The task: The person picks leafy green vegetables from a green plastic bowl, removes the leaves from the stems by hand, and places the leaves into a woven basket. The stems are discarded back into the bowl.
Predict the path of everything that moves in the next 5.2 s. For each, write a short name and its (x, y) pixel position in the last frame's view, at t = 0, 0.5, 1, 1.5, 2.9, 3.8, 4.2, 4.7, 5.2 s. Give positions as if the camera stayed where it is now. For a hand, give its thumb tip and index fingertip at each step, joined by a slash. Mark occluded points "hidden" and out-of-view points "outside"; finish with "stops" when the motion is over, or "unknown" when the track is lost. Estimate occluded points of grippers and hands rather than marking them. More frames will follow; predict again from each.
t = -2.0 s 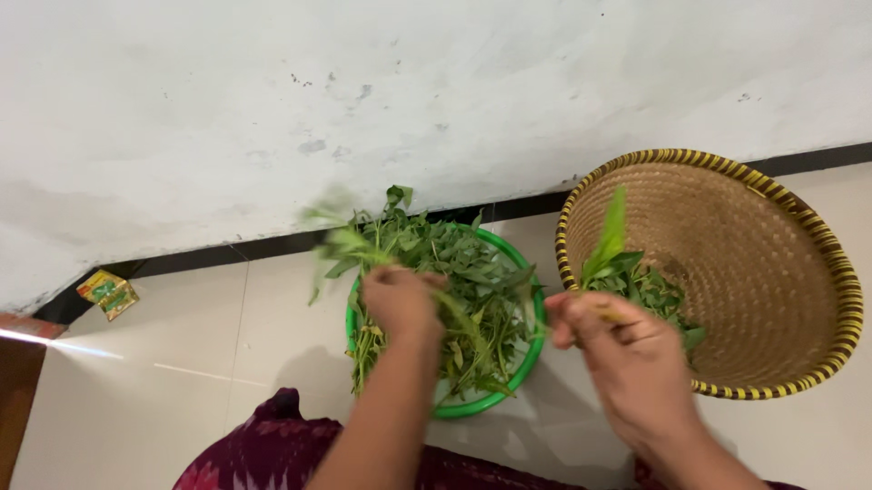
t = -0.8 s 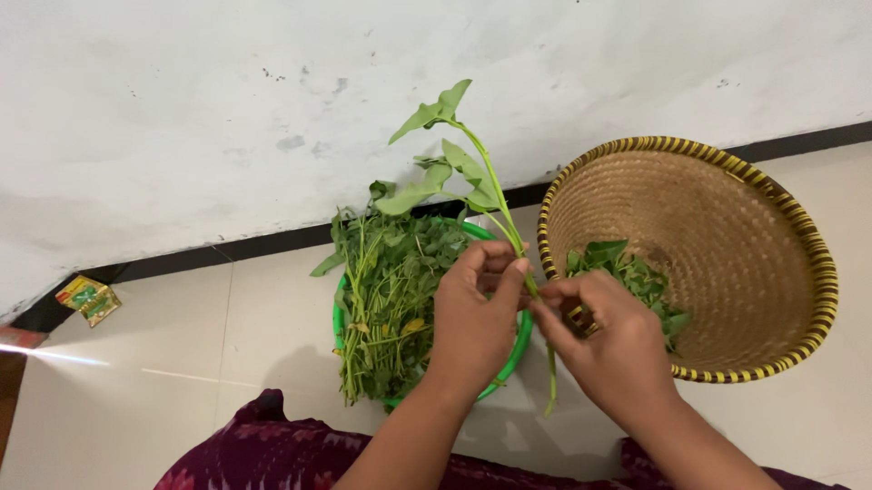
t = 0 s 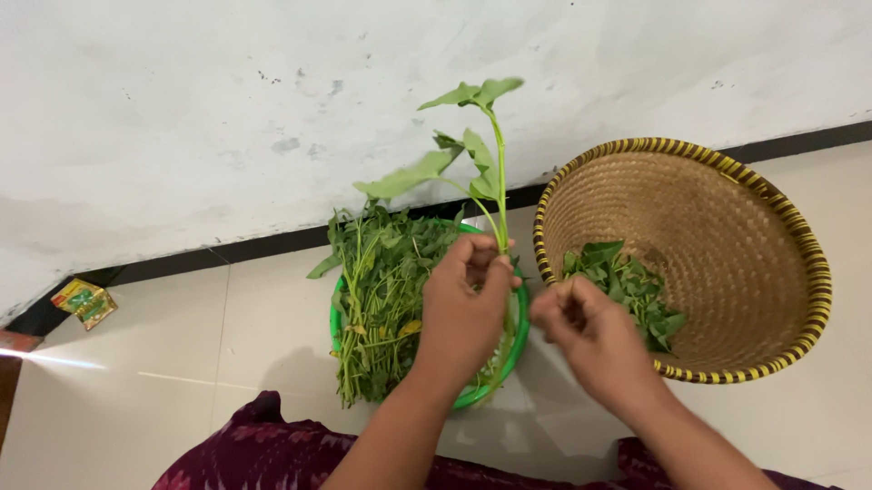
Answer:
long water spinach stalk: (503, 238) (522, 241) (542, 246) (565, 269) (521, 245) (573, 284) (574, 292) (540, 257) (551, 273)
left hand: (507, 258)/(508, 250) (512, 269)/(509, 257) (527, 280)/(530, 275) (550, 298)/(543, 289) (526, 254)/(515, 244) (583, 299)/(572, 289) (592, 303)/(577, 293) (546, 265)/(536, 257) (571, 281)/(558, 274)
right hand: (539, 314)/(542, 299) (551, 288)/(551, 295) (561, 286)/(558, 292) (561, 285)/(559, 291) (703, 247)/(709, 233) (705, 246)/(706, 249) (711, 244)/(708, 248) (743, 238)/(755, 224) (653, 256)/(657, 248)

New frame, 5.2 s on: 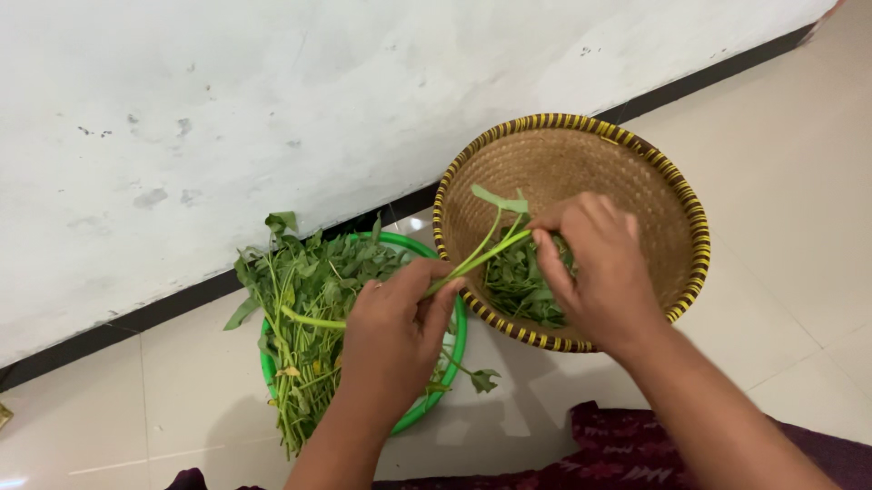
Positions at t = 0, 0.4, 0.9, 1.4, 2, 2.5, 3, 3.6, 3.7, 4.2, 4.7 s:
long water spinach stalk: (447, 279) (436, 283) (451, 283) (459, 288) (466, 275) (409, 272) (426, 290) (387, 286) (395, 293) (399, 299) (401, 307)
left hand: (462, 285)/(450, 280) (455, 286)/(442, 281) (468, 287)/(457, 281) (479, 290)/(467, 283) (475, 282)/(471, 285) (434, 268)/(421, 262) (446, 294)/(454, 277) (426, 276)/(422, 266) (444, 288)/(440, 275) (466, 291)/(455, 283) (471, 290)/(471, 271)
right hand: (540, 239)/(542, 230) (608, 210)/(604, 208) (540, 247)/(542, 231) (601, 202)/(594, 207) (516, 256)/(511, 256) (476, 286)/(484, 259) (505, 269)/(503, 276) (503, 254)/(490, 226) (504, 268)/(488, 236) (535, 222)/(529, 223) (491, 280)/(493, 266)

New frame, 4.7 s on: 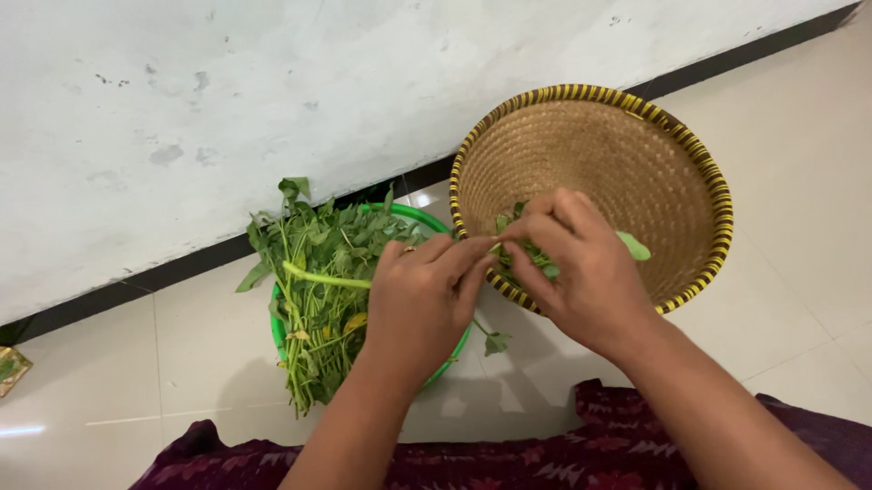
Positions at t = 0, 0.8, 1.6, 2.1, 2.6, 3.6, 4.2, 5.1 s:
long water spinach stalk: (416, 275) (445, 270) (451, 264) (430, 279) (441, 265) (477, 256) (487, 244) (495, 248)
left hand: (489, 261)/(490, 242) (492, 251)/(496, 227) (482, 250)/(458, 176) (505, 244)/(499, 234) (483, 228)/(479, 222) (481, 249)/(479, 250) (482, 243)/(479, 243) (493, 239)/(511, 234)
right hand: (509, 252)/(512, 237) (528, 235)/(526, 222) (536, 227)/(519, 195) (525, 237)/(517, 234) (575, 211)/(565, 181) (603, 181)/(587, 185) (601, 180)/(595, 167) (539, 227)/(528, 237)

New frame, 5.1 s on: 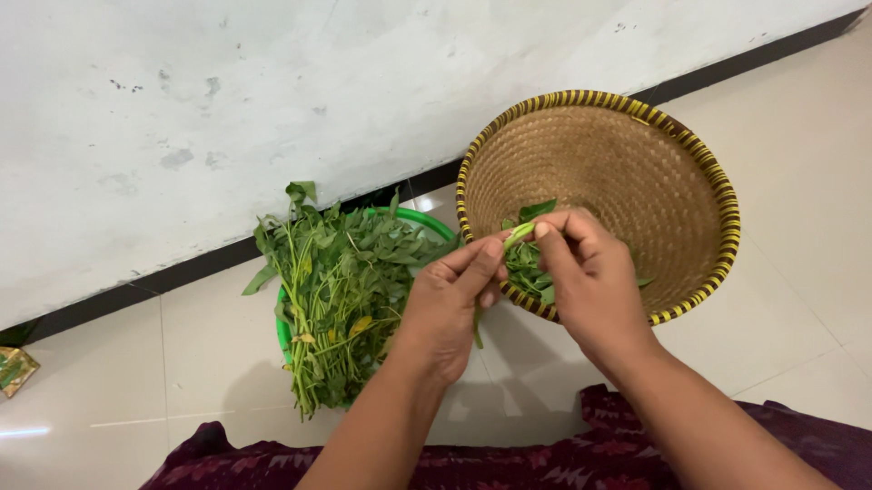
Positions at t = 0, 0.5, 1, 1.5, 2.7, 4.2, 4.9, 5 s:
long water spinach stalk: (499, 253) (489, 271) (501, 253) (514, 247) hidden hidden hidden hidden
thin water spinach sprig: hidden hidden hidden hidden hidden (385, 265) (408, 235) (425, 233)
left hand: (496, 245)/(514, 240) (489, 249)/(515, 242) (496, 254)/(514, 261) (510, 256)/(522, 239) (398, 272)/(394, 256) (381, 255)/(374, 243) (403, 245)/(405, 222) (418, 249)/(420, 221)
right hand: (543, 233)/(531, 242) (568, 228)/(577, 170) (537, 246)/(528, 228) (540, 225)/(526, 228) (579, 220)/(575, 211) (561, 224)/(553, 215) (477, 264)/(461, 225) (476, 269)/(463, 233)

